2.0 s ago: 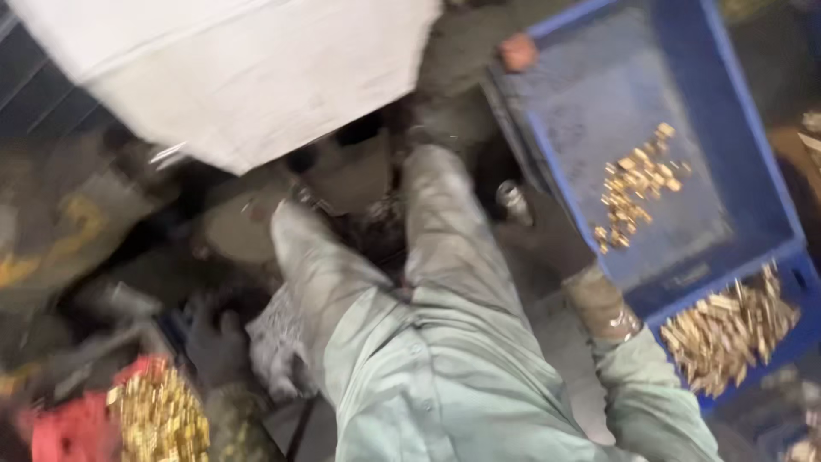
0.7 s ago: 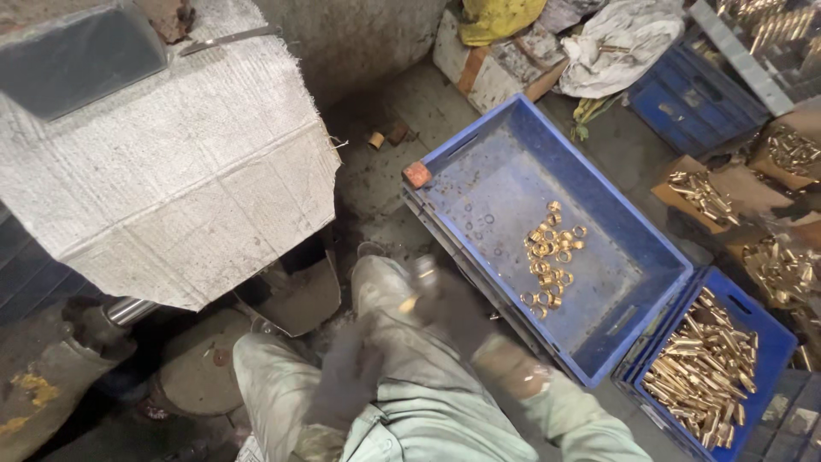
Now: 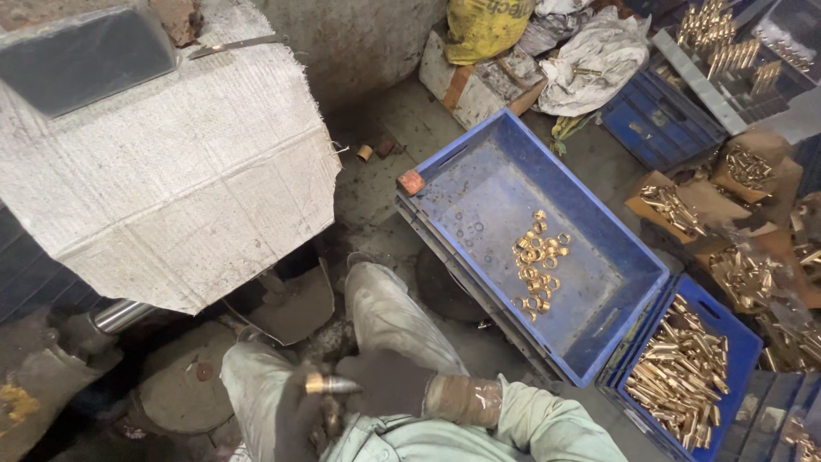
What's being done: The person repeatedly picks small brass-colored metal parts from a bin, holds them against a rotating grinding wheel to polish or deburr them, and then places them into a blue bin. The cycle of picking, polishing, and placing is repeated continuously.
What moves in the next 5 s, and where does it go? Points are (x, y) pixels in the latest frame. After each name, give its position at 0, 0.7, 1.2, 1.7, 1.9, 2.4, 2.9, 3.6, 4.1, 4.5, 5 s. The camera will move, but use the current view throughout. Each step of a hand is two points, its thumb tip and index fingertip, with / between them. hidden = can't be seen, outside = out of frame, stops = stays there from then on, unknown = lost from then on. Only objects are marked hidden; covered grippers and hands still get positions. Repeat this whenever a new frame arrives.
steel mandrel rod: (341, 384) (334, 396) (358, 387) (340, 392) (320, 398) (319, 396) (316, 403) (292, 420) (307, 408) (301, 407) (314, 406)
reddish polishing compound block: (410, 182) (410, 182) (410, 182) (409, 183) (410, 182) (404, 185) (395, 261) (410, 256) (300, 302) (297, 304) (339, 261)
small brass ring: (314, 382) (321, 395) (338, 378) (302, 381) (275, 393) (276, 388) (269, 399) (241, 422) (264, 403) (259, 400) (271, 400)
left hand: (313, 394)/(317, 369) (329, 415)/(323, 392) (333, 392)/(340, 364) (294, 387)/(305, 363) (275, 392)/(285, 368) (272, 370)/(286, 350) (253, 412)/(268, 387) (237, 435)/(249, 404) (254, 411)/(270, 378) (246, 414)/(265, 379) (260, 411)/(282, 386)
right hand: (352, 407)/(353, 387) (330, 422)/(325, 401) (393, 239)/(403, 224) (398, 175)/(411, 169) (401, 177)/(412, 170) (403, 180)/(408, 192) (409, 259)/(408, 262) (415, 251)/(395, 244) (319, 329)/(297, 318) (292, 305)/(283, 302) (337, 256)/(333, 262)

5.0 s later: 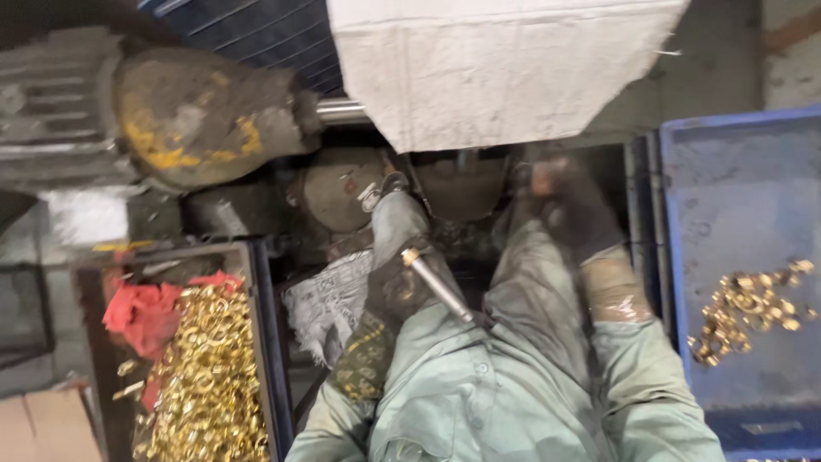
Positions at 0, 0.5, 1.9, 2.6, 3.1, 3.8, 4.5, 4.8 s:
steel mandrel rod: (440, 287) (448, 277) (484, 182) (482, 184) (479, 184) stops
reddish polishing compound block: (548, 177) (672, 130) (686, 132) stops
small brass ring: (410, 258) (414, 249) (474, 183) (470, 185) (467, 184) stops
left hand: (399, 261)/(424, 253) (402, 251)/(424, 230) (481, 184)/(455, 162) (489, 206)/(469, 187) (497, 189)/(465, 156) (452, 173)/(449, 162) (443, 176)/(449, 164) (458, 179)/(452, 168)
right hand: (558, 173)/(547, 177) (641, 139)/(681, 110) (492, 193)/(495, 184) (491, 192)/(493, 182) (492, 191)/(493, 180) (485, 192)/(489, 171) stops

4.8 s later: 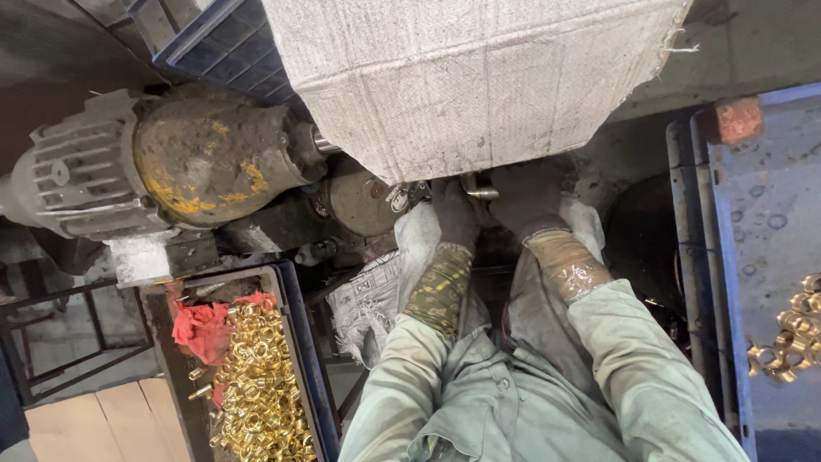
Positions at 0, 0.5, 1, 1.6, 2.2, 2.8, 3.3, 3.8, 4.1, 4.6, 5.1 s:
steel mandrel rod: (489, 193) (487, 194) (488, 193) (486, 194) (488, 193) (491, 190) (494, 339) (506, 358) (512, 345) (510, 199) (519, 187)
small brass ring: (476, 193) (474, 193) (474, 192) (472, 194) (476, 193) (479, 190) (484, 318) (499, 325) (505, 314) (498, 199) (507, 188)
left hand: (472, 187)/(464, 177) (458, 185)/(455, 160) (470, 184)/(466, 177) (459, 178)/(464, 164) (474, 187)/(467, 176) (475, 175)/(468, 164) (495, 277)/(510, 268) (511, 316)/(504, 301) (521, 283)/(527, 271) (473, 181)/(472, 164) (507, 178)/(496, 163)
right hand: (502, 200)/(504, 179) (501, 203)/(506, 180) (501, 201)/(503, 176) (499, 201)/(502, 178) (500, 192)/(501, 168) (502, 195)/(499, 186) (484, 372)/(471, 335) (496, 383)/(482, 353) (502, 369)/(489, 341) (507, 211)/(512, 194) (515, 190)/(510, 179)

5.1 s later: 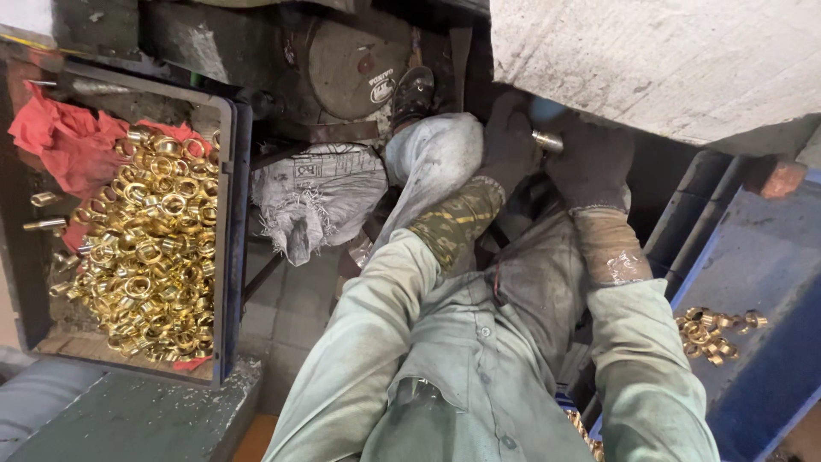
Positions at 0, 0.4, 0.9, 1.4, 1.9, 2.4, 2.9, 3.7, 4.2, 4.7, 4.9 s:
steel mandrel rod: (552, 142) (550, 141) (550, 141) (549, 141) (547, 141) (548, 136) (505, 253) (434, 241) (596, 276) (685, 342) (615, 319)
small brass ring: (539, 137) (538, 137) (537, 137) (538, 137) (535, 136) (537, 131) (501, 241) (226, 184) hidden hidden hidden
left hand: (541, 126)/(536, 104) (529, 123)/(531, 105) (523, 113)/(528, 95) (533, 131)/(533, 116) (526, 136)/(525, 110) (534, 120)/(533, 95) (462, 227)/(473, 195) (238, 197)/(220, 175) (268, 193)/(242, 162) (333, 179)/(325, 146) (348, 176)/(344, 151)
right hand: (551, 144)/(554, 130) (555, 141)/(551, 127) (555, 153)/(561, 137) (550, 149)/(547, 128) (548, 147)/(553, 135) (555, 137)/(559, 132) (478, 279)/(483, 243) (432, 267)/(437, 237) (570, 290)/(599, 255) (663, 334)/(676, 339) (602, 331)/(621, 319)

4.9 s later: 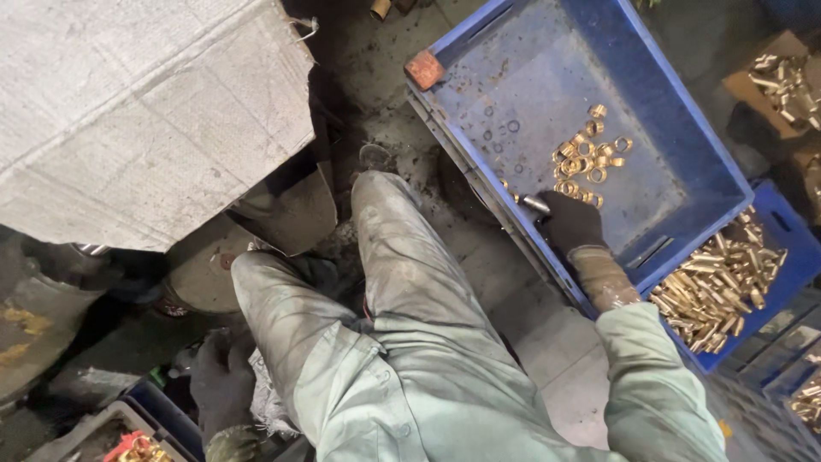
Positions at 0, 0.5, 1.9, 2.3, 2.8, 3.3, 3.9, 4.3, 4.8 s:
steel mandrel rod: (536, 205) (529, 181) (389, 286) (376, 285) (356, 252) (349, 256) (338, 294) (345, 262) (330, 235)
reddish polishing compound block: (425, 69) (425, 69) (425, 69) (416, 71) (300, 207) (292, 207) (430, 49) (420, 55) (420, 55)
small brass ring: hidden (491, 202) (362, 275) (343, 266) (324, 234) (315, 238) (298, 284) (321, 252) (314, 239)
left hand: (237, 346)/(223, 333) (354, 284)/(341, 254) (355, 278)/(365, 262) (332, 269)/(344, 252) (314, 238)/(314, 215) (310, 249)/(307, 216) (283, 294)/(295, 265) (318, 257)/(317, 228) (306, 229)/(296, 215)
right hand: (539, 223)/(541, 201) (501, 197)/(512, 181) (409, 119)/(427, 92) (406, 85)/(419, 64) (307, 220)/(305, 211) (304, 223)/(297, 206) (416, 57)/(443, 38) (362, 280)/(341, 252) (334, 252)/(324, 234)

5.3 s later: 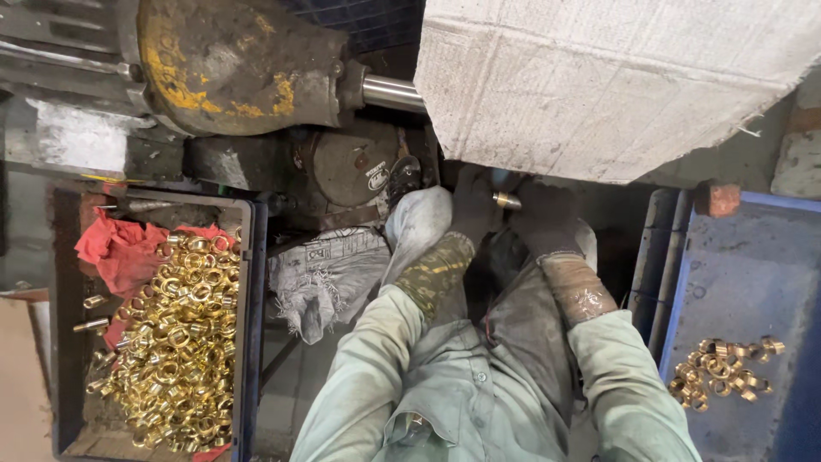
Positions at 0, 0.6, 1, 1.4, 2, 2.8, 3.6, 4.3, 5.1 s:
left hand: (496, 200)/(492, 175) (501, 200)/(495, 193) (499, 193)/(490, 176) (501, 195)/(488, 177) (500, 199)/(486, 178) (496, 192)/(482, 185) (490, 190)/(483, 180) (491, 194)/(484, 180) (485, 174)/(483, 159)

